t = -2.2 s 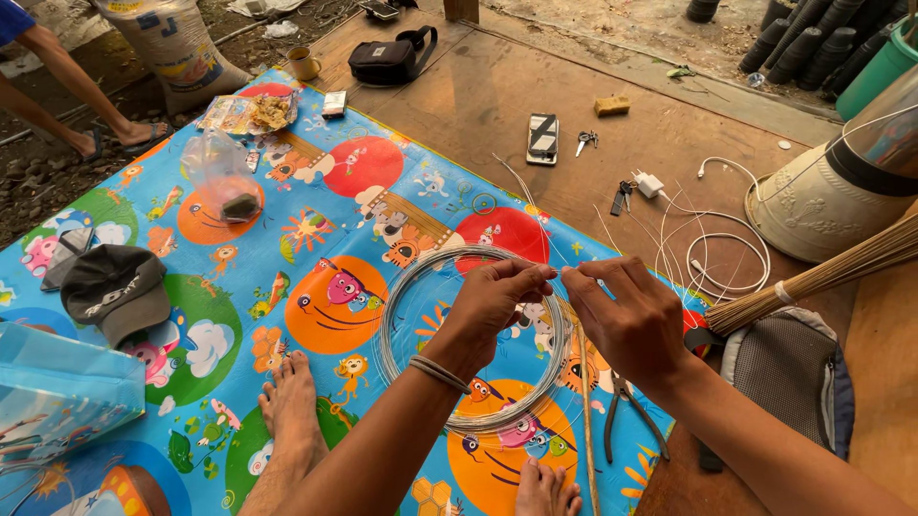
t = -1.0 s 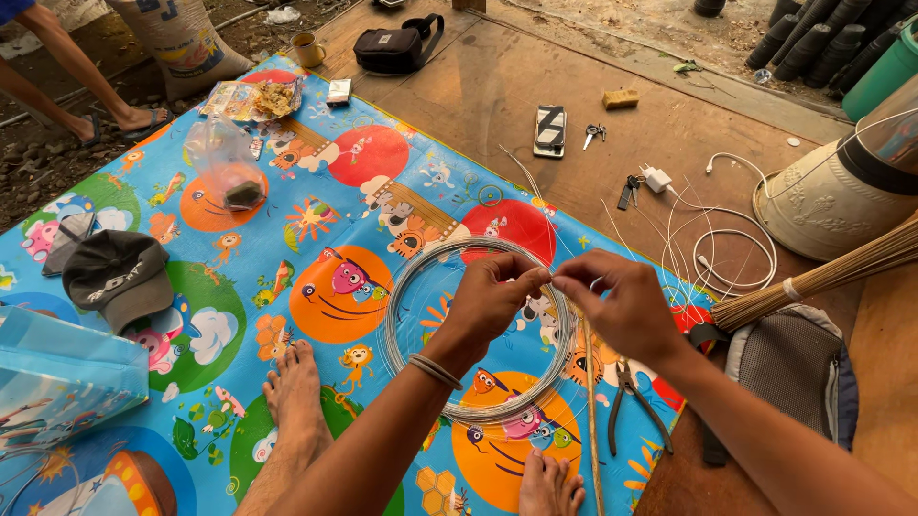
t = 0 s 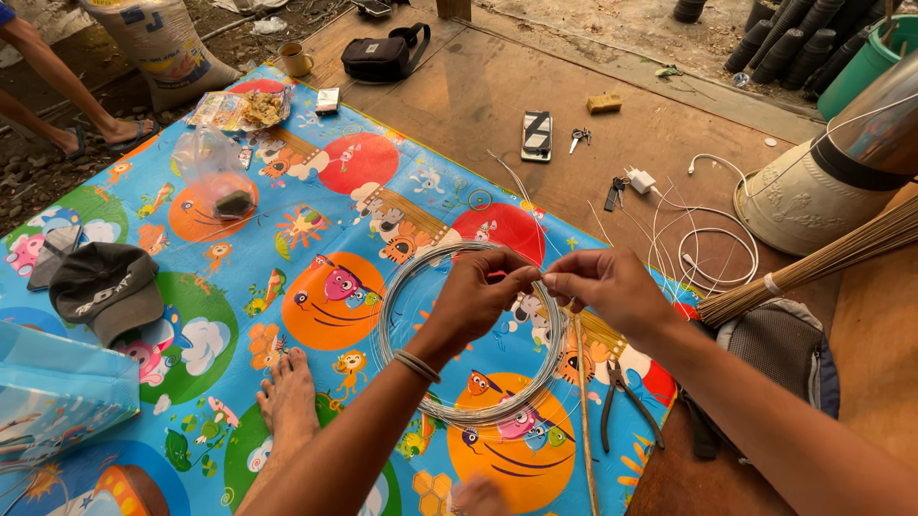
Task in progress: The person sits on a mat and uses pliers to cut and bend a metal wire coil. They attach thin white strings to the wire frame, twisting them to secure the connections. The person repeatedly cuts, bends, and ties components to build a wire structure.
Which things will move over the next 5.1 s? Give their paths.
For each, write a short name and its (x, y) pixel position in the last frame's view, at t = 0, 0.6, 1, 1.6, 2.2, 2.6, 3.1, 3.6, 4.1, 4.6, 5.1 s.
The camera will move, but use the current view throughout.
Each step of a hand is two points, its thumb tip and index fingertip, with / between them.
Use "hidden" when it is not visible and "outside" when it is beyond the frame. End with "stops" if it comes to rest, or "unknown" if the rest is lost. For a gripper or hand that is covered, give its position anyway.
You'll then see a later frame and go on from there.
thin bamboo stick: (584, 413) (584, 413) (584, 413) (584, 413) (621, 373) (687, 320) stops
thin white string: (541, 278) (540, 263) (533, 291) (508, 246) (449, 226) (447, 233) (515, 272) (551, 286) (561, 289) (577, 299) (591, 308)
left hand: (536, 274)/(537, 281) (526, 282)/(536, 258) (514, 296)/(524, 296) (508, 248)/(506, 250) (442, 224)/(444, 226) (447, 230)/(447, 231) (517, 258)/(515, 262) (542, 245)/(542, 252) (561, 264)/(560, 269) (581, 285)/(578, 289) (594, 309)/(590, 314)
right hand: (547, 282)/(544, 285) (542, 270)/(543, 269) (539, 311)/(540, 302) (631, 305)/(638, 292) (604, 353)/(611, 350) (586, 331)/(595, 328) (591, 327)/(594, 329) (573, 325)/(563, 319) (562, 326)/(554, 321) (577, 321)/(567, 326) (611, 303)/(591, 302)

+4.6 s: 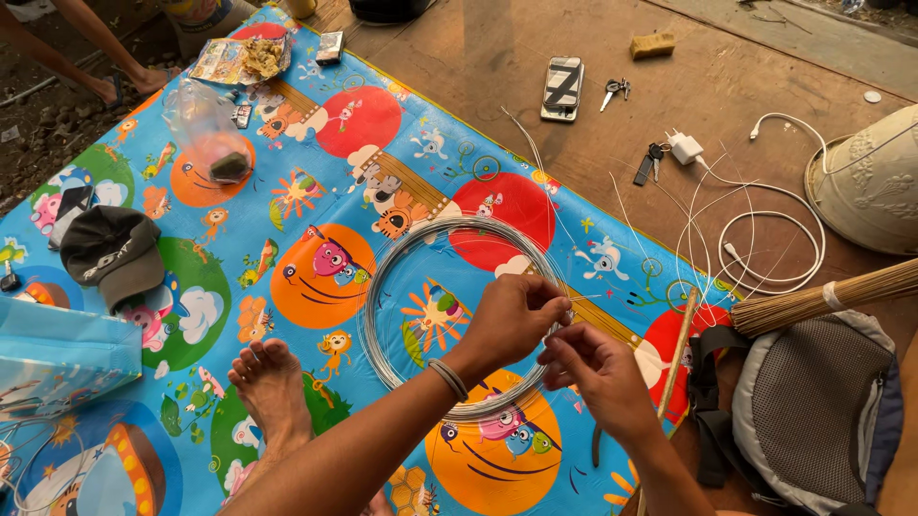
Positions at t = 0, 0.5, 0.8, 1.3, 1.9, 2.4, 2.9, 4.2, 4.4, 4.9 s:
thin white string: (562, 315) (576, 329) (580, 329) (590, 331) (616, 350) (605, 328) (574, 340) (576, 355) (587, 358) (572, 354)
left hand: (565, 302)/(565, 304) (574, 336)/(573, 338) (567, 345)/(572, 336) (575, 347)/(571, 343) (596, 356)/(594, 371) (602, 327)/(601, 353) (556, 349)/(555, 346) (542, 377)/(541, 379) (560, 377)/(572, 379) (561, 360)/(556, 360)
right hand: (559, 341)/(550, 343) (601, 326)/(581, 318) (601, 327)/(592, 324) (630, 320)/(618, 315) (627, 330)/(610, 307) (600, 333)/(592, 316) (575, 356)/(580, 358) (588, 360)/(587, 351) (593, 364)/(583, 361) (581, 357)/(569, 359)

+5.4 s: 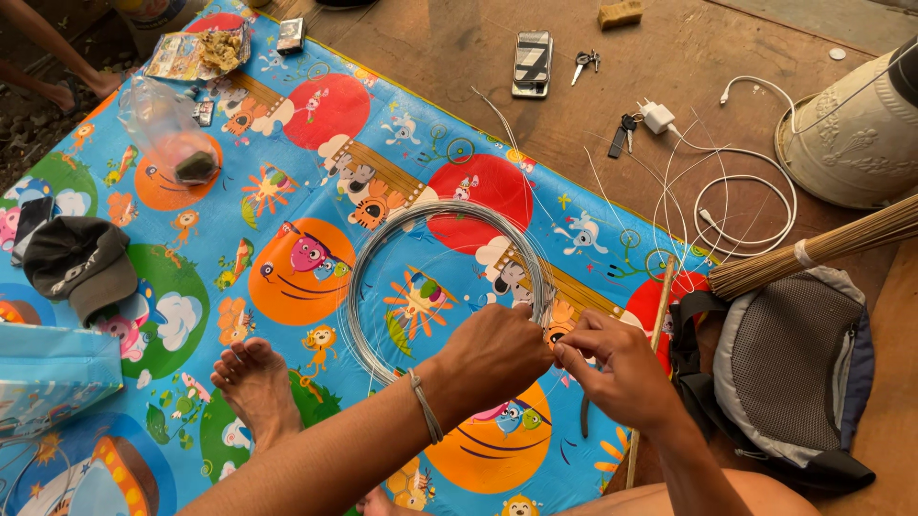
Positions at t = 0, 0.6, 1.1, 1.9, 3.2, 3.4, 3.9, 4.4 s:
thin white string: (554, 348) (559, 340) (547, 332) (561, 334) (562, 338) (557, 339) (545, 335) (540, 332)
left hand: (539, 358)/(532, 365) (546, 347)/(546, 356) (523, 346)/(525, 354) (551, 341)/(541, 349) (542, 365)/(532, 366) (535, 368)/(517, 373) (527, 350)/(514, 353) (519, 350)/(508, 353)
right hand: (557, 352)/(560, 359) (571, 335)/(572, 352) (559, 337)/(551, 356) (559, 345)/(570, 321) (567, 348)/(561, 339) (563, 345)/(544, 344) (557, 338)/(541, 339) (552, 328)/(539, 349)

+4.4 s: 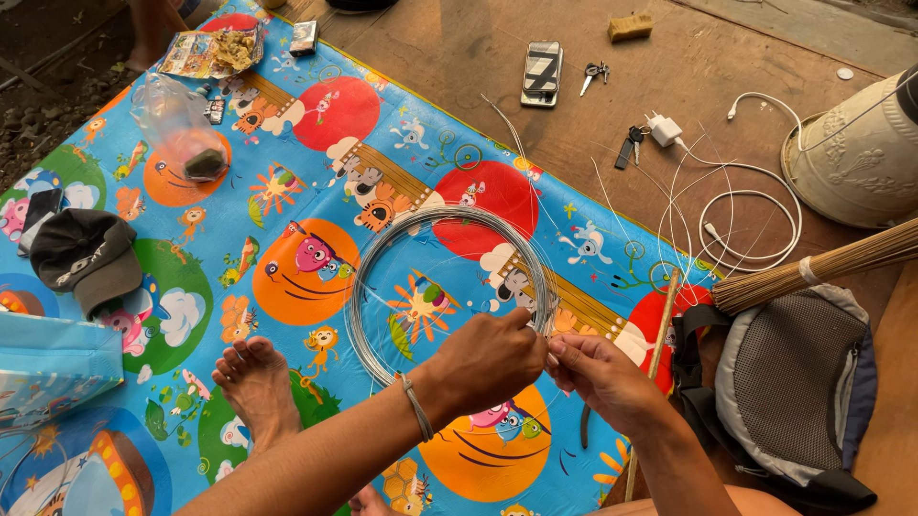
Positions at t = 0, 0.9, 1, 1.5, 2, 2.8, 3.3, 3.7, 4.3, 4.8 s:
thin white string: (546, 343) (560, 343) (566, 343) (556, 338) (561, 337) (565, 336) (563, 339) (561, 352) (569, 342) (576, 345)
left hand: (525, 359)/(515, 362) (538, 361)/(544, 358) (537, 363)/(542, 361) (532, 357)/(538, 358) (550, 350)/(549, 361) (537, 367)/(534, 364) (536, 375)/(522, 373) (535, 376)/(521, 376) (534, 360)/(539, 356) (555, 362)/(557, 362)
right hand: (559, 339)/(545, 360) (567, 352)/(570, 341) (571, 351)/(569, 346) (576, 342)/(565, 331) (566, 345)/(569, 326) (570, 350)/(567, 328) (567, 355)/(558, 348) (572, 356)/(557, 350) (590, 348)/(568, 351) (581, 350)/(586, 334)

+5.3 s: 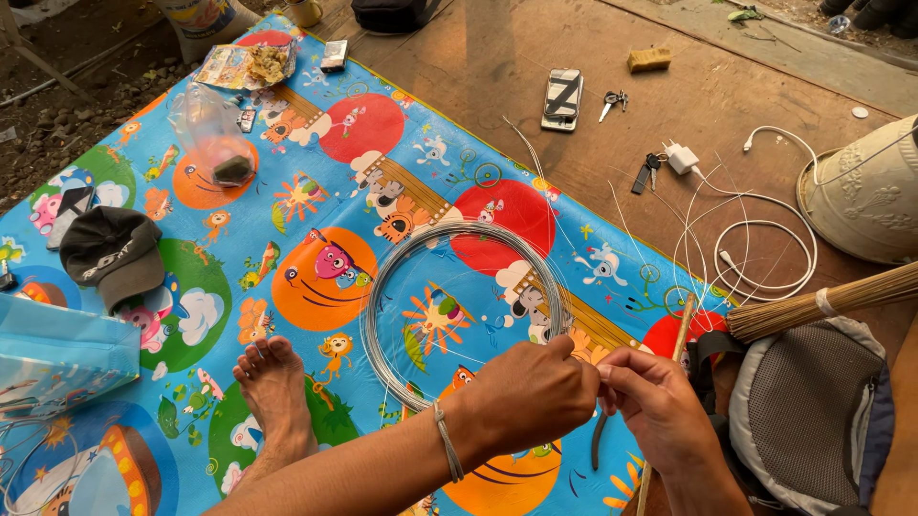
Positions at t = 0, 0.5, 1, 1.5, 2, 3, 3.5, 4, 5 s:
black-handled pliers: (598, 434) (598, 434) (598, 434) (562, 435) (553, 428) (513, 378) (522, 381) (534, 378) (583, 418)
thin white string: (597, 373) (608, 383) (525, 330) (503, 320) (495, 325) (524, 348) (525, 356) (527, 361) (484, 333)
left hand: (570, 395)/(559, 391) (594, 384)/(598, 400) (518, 339)/(541, 352) (502, 323)/(515, 337) (496, 327)/(507, 339) (521, 349)/(528, 371) (529, 360)/(533, 387) (528, 365)/(531, 391) (476, 341)/(498, 349)
right hand: (606, 367)/(595, 370) (623, 374)/(612, 373) (588, 420)/(637, 394) (575, 427)/(598, 406) (568, 430)/(595, 404) (543, 384)/(558, 352) (522, 391)/(556, 357) (548, 381)/(562, 362) (576, 416)/(609, 405)

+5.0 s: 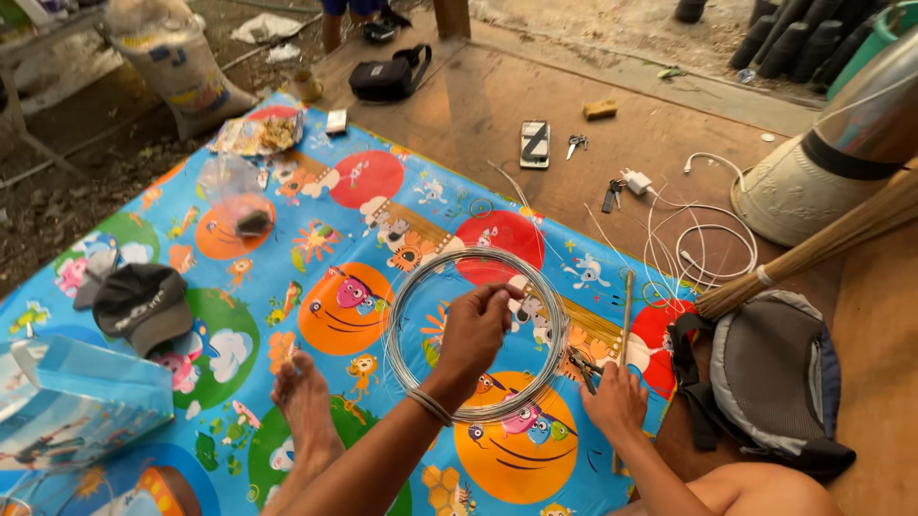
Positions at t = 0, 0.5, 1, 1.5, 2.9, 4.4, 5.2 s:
thin white string: (511, 290) (461, 208) (604, 190) (553, 240) (483, 289) (559, 306) (571, 305)
left hand: (506, 295)/(522, 301) (454, 207)/(473, 206) (599, 199)/(618, 193) (536, 241)/(556, 234) (391, 240)/(412, 246) (537, 320)/(543, 317) (555, 323)/(556, 323)
right hand: (581, 383)/(606, 371) (633, 327)/(655, 323) (625, 231)/(606, 207) (559, 257)/(548, 250) (551, 327)/(550, 331) (572, 307)/(570, 310) (579, 314)/(571, 305)

